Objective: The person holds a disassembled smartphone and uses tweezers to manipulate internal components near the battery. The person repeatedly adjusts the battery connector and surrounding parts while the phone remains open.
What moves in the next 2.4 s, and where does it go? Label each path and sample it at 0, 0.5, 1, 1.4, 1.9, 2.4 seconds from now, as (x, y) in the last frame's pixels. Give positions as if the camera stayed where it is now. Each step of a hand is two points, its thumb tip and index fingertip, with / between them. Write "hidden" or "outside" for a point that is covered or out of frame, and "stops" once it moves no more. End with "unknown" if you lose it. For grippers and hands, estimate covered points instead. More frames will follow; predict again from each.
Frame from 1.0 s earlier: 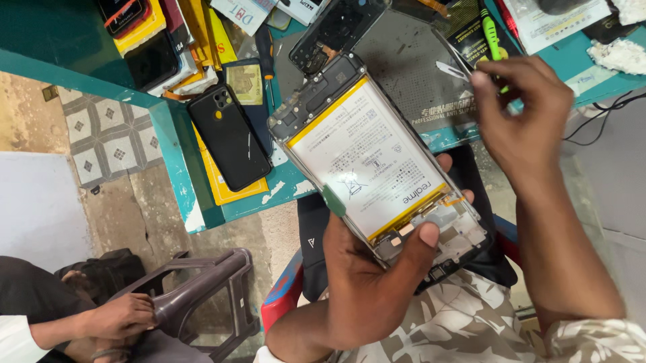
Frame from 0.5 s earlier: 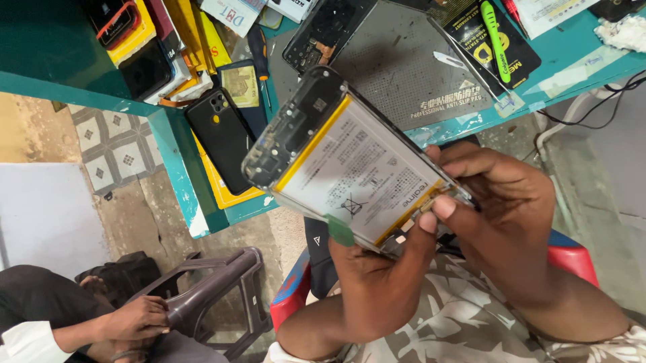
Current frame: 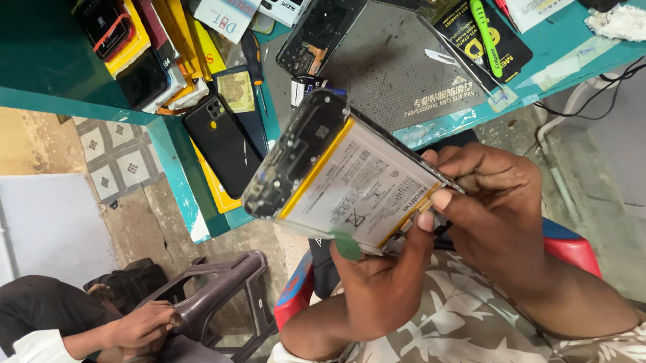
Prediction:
disassembled smartphone with exposed battery: (348, 179) (347, 166) (347, 175) (347, 180) (351, 192) (355, 194)
left hand: (426, 217)/(422, 191) (410, 210)/(395, 165) (418, 213)/(395, 172) (426, 214)/(395, 173) (424, 217)/(400, 181) (426, 220)/(414, 196)
right hand: (441, 193)/(445, 181) (447, 202)/(430, 168) (436, 198)/(434, 182) (444, 193)/(437, 185) (437, 202)/(426, 182) (440, 201)/(429, 186)

